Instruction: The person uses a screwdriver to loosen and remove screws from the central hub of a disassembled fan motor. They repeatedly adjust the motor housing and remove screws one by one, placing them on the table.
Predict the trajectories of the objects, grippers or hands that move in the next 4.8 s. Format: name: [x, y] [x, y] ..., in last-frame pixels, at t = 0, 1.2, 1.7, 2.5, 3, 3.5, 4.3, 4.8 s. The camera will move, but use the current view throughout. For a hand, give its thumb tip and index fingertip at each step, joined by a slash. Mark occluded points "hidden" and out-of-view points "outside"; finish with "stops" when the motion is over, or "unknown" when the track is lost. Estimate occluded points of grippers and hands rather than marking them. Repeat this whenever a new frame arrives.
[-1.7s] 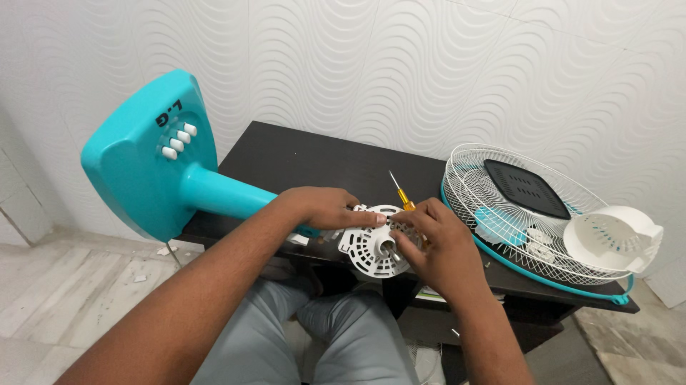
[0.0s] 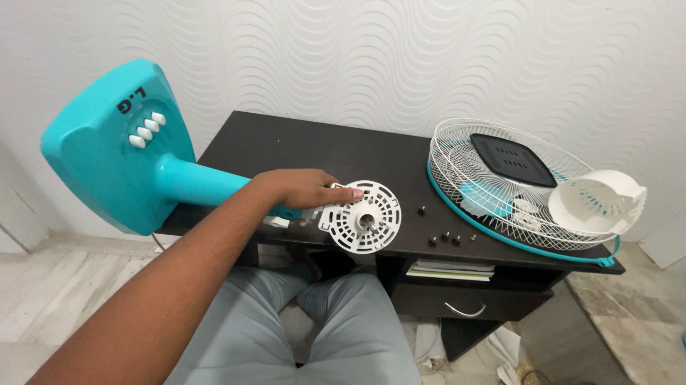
yellow-handled screwdriver: hidden hidden hidden [429, 249] [401, 219] [395, 221] stops

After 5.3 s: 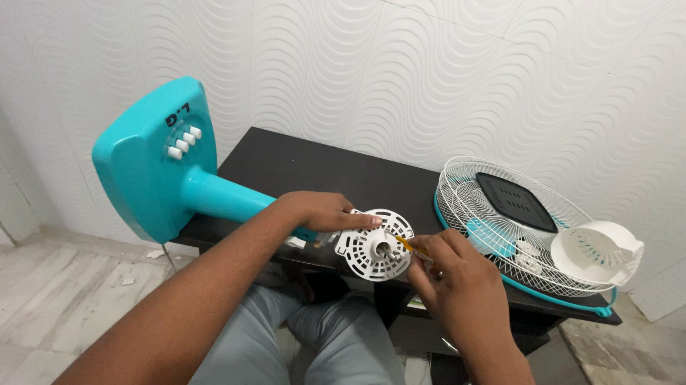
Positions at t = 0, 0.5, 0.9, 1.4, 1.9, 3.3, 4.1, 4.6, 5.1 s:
teal table fan body with white motor plate: [209, 194] [211, 193] [211, 193] [209, 193] [211, 194] [215, 209] [212, 215] [219, 211] [225, 208]
left hand: [379, 226]/[349, 223] [379, 225]/[350, 230] [379, 227]/[350, 227] [380, 228]/[352, 224] [380, 229]/[349, 224] [382, 235]/[347, 214] [381, 243]/[351, 191] [383, 241]/[342, 226] [383, 243]/[342, 228]
right hand: [410, 265]/[414, 244] [409, 265]/[414, 247] [400, 261]/[413, 249] [405, 262]/[409, 247] [404, 251]/[423, 249] [413, 263]/[427, 262] [409, 265]/[416, 260] [415, 260]/[426, 257] [417, 255]/[423, 260]

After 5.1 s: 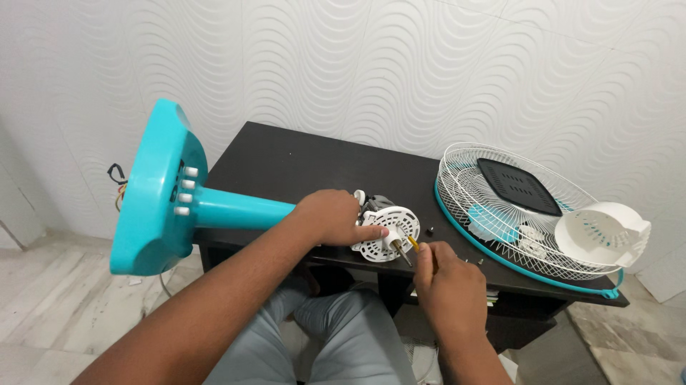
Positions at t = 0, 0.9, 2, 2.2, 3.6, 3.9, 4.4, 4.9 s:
right hand: [420, 248]/[427, 252] [418, 256]/[434, 251] [416, 249]/[418, 248] [425, 243]/[418, 257] [420, 247]/[422, 259] [417, 259]/[427, 249] [420, 258]/[428, 253] [418, 252]/[410, 261]

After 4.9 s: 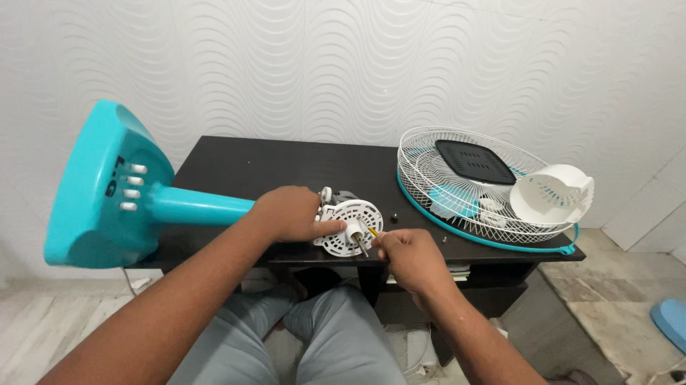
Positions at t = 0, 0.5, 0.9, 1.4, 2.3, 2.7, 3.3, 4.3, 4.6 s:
yellow-handled screwdriver: [375, 233] [377, 243] [387, 244] [383, 239] [390, 245] [378, 239] [377, 242] [378, 241] [375, 235]
right hand: [382, 238]/[375, 248] [382, 266]/[384, 246] [390, 245]/[396, 246] [390, 237]/[383, 254] [389, 249]/[399, 245] [387, 245]/[390, 256] [376, 256]/[386, 247] [379, 255]/[386, 246] [383, 235]/[378, 246]

